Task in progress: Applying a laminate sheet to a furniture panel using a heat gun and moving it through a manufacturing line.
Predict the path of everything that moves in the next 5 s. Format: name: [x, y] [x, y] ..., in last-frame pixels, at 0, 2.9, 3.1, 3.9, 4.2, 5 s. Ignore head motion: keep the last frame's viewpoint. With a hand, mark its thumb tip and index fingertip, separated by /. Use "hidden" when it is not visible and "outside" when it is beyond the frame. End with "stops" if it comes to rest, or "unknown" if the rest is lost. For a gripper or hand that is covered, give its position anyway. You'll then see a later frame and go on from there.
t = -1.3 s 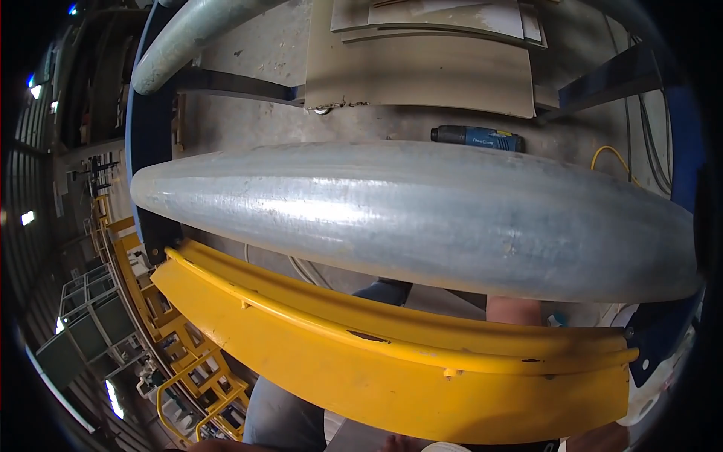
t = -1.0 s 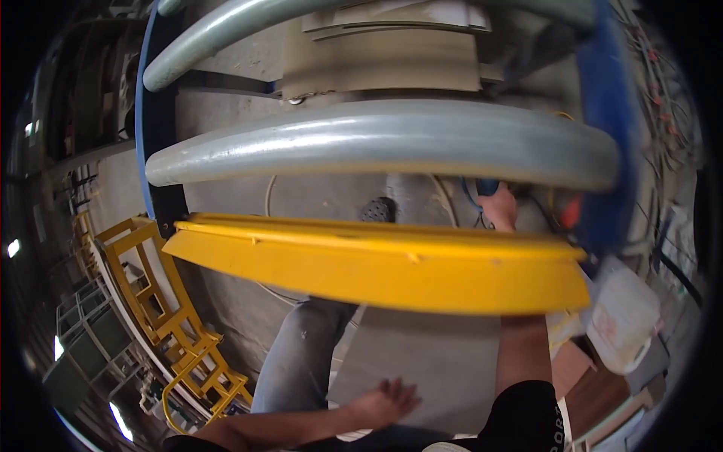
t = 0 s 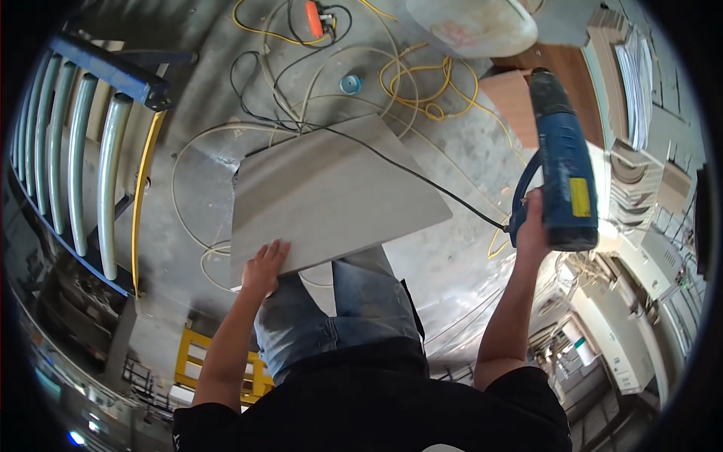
blue heat gun: [561, 169] hidden [581, 277] [439, 276] [452, 276] [458, 272]
grey laminated furniture panel: [330, 198] [310, 196] [319, 191] [356, 181] [367, 180] [360, 185]
left hand: [273, 274]/[286, 245] [301, 251]/[309, 220] [299, 245]/[308, 213] [306, 240]/[322, 205] [344, 227]/[358, 194] [344, 230]/[345, 196]

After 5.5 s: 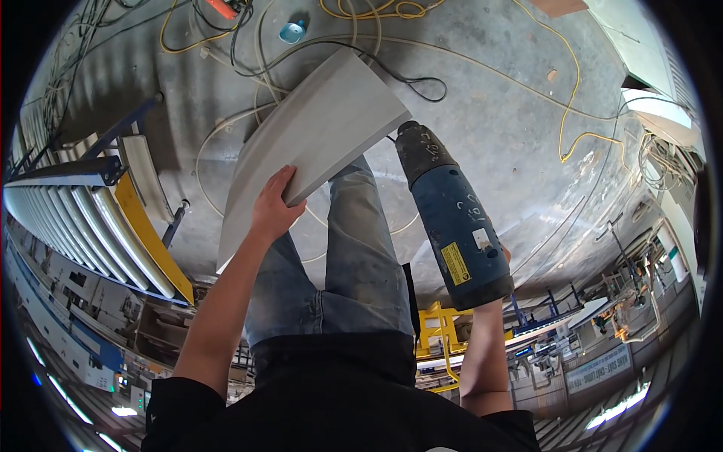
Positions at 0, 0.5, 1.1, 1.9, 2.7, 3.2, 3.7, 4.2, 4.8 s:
blue heat gun: [452, 218] [450, 223] [449, 221] [460, 210] [448, 212] [409, 232] [381, 247] [339, 262] [299, 270]
grey laminated furniture panel: [311, 138] [310, 142] [306, 145] [301, 144] [296, 144] [293, 147] [297, 146] [297, 146] [284, 147]
left hand: [303, 201]/[292, 167] [287, 215]/[275, 185] [274, 219]/[268, 186] [271, 217]/[265, 183] [267, 215]/[261, 179] [258, 225]/[250, 195] [240, 241]/[226, 221] [220, 250]/[210, 240] [215, 247]/[205, 240]
right hand: [467, 243]/[466, 227] [459, 253]/[463, 238] [458, 247]/[462, 222] [457, 246]/[471, 216] [448, 248]/[459, 226] [413, 266]/[422, 246] [385, 284]/[396, 266] [349, 296]/[359, 276] [311, 305]/[322, 285]

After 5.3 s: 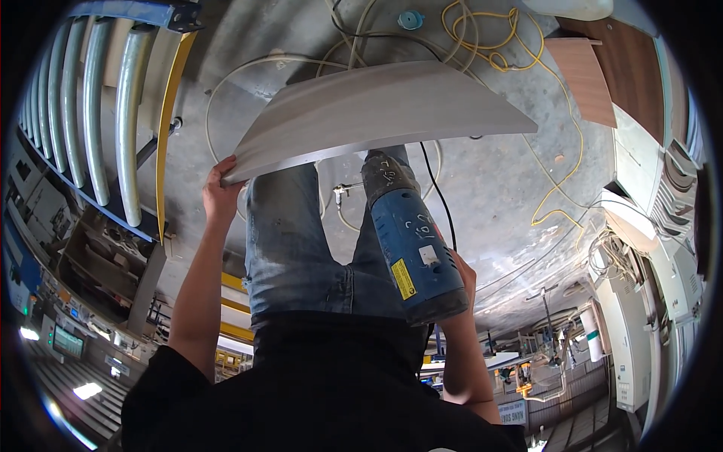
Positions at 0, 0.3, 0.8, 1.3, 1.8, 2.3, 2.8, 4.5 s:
blue heat gun: [410, 238] [390, 239] [356, 245] [322, 249] [292, 250] [292, 250] [484, 243] [576, 223]
grey laminated furniture panel: [375, 111] [369, 109] [350, 115] [335, 119] [329, 117] [316, 121] [350, 116] [370, 94]
left hand: [243, 178]/[233, 162] [246, 177]/[235, 162] [247, 176]/[238, 161] [249, 167]/[241, 152] [249, 158]/[247, 145] [252, 158]/[246, 143] [245, 165]/[240, 150] [245, 132]/[250, 120]
right hand: [417, 276]/[434, 262] [400, 277]/[415, 257] [369, 282]/[380, 256] [339, 280]/[347, 260] [306, 281]/[311, 259] [305, 281]/[312, 259] [459, 285]/[478, 268] [554, 242]/[556, 238]

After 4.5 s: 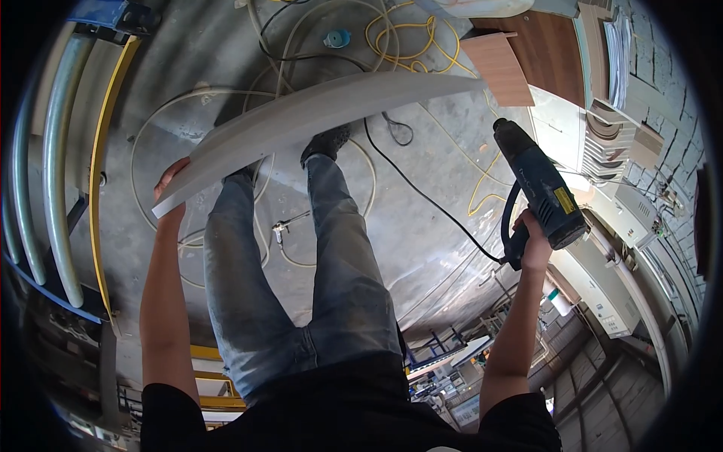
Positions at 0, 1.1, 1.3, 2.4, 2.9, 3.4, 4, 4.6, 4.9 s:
blue heat gun: [540, 190] [537, 176] [546, 165] [525, 129] [535, 119] [455, 87] [484, 134] [610, 190] [577, 96]
grey laminated furniture panel: [311, 115] [304, 116] [311, 116] [308, 128] [321, 133] [327, 151] [323, 156] [410, 81] [114, 110]
left hand: [181, 175]/[185, 160] [196, 194]/[196, 180] [196, 196]/[197, 182] [211, 207]/[208, 188] [219, 189]/[218, 186] [222, 205]/[222, 220] [220, 234]/[216, 256] [200, 267]/[181, 292] [97, 356]/[112, 367]
right hand: [526, 212]/[526, 209] [522, 207]/[521, 217] [532, 191]/[531, 196] [528, 174]/[510, 155] [537, 146]/[527, 124] [474, 88]/[461, 96] [503, 146]/[494, 153] [611, 222]/[593, 208] [601, 154]/[574, 154]

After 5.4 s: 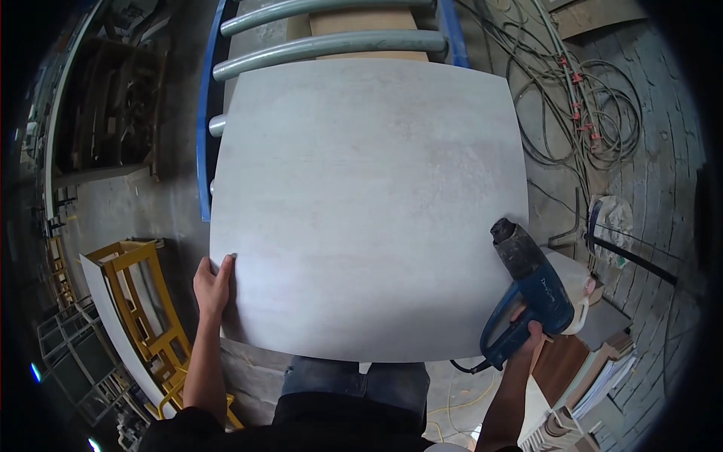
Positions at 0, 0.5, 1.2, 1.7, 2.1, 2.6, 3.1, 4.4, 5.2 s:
blue heat gun: [533, 282] [509, 273] [488, 376] [450, 349] [449, 350] [446, 349] [406, 348] [328, 352] [285, 354]
grey laminated furniture panel: [367, 203] [363, 192] [375, 225] [374, 248] [367, 262] [363, 270] [346, 296] [285, 323] [285, 323]
left hand: [230, 257]/[217, 272] [245, 252]/[232, 251] [251, 230]/[222, 216] [241, 229]/[241, 204] [239, 229]/[245, 203] [239, 227]/[244, 201] [245, 229]/[249, 206] [242, 325]/[246, 327] [255, 350]/[262, 349]
right hand: [533, 323]/[522, 305] [505, 304]/[495, 298] [455, 387]/[462, 378] [425, 356]/[443, 351] [422, 357]/[438, 352] [421, 357]/[438, 351] [402, 367]/[399, 351] [341, 363]/[329, 358] [288, 369]/[293, 359]

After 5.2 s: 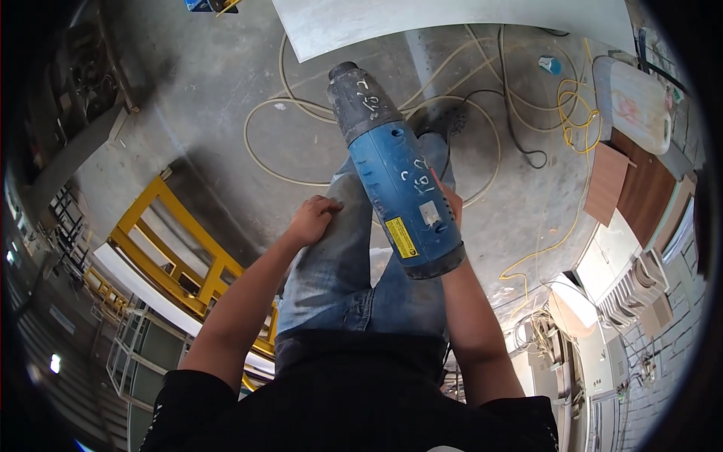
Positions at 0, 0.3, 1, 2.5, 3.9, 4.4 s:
blue heat gun: [395, 175] [377, 179] [395, 171] [499, 152] [566, 134] [589, 133]
left hand: [326, 215]/[336, 208] [326, 216]/[339, 208] [324, 217]/[336, 207] [351, 213]/[360, 203] [395, 198]/[390, 193] [411, 194]/[404, 189]
right hand: [412, 204]/[412, 183] [399, 207]/[400, 189] [411, 202]/[410, 181] [521, 181]/[504, 156] [588, 169]/[571, 147] [606, 166]/[594, 142]

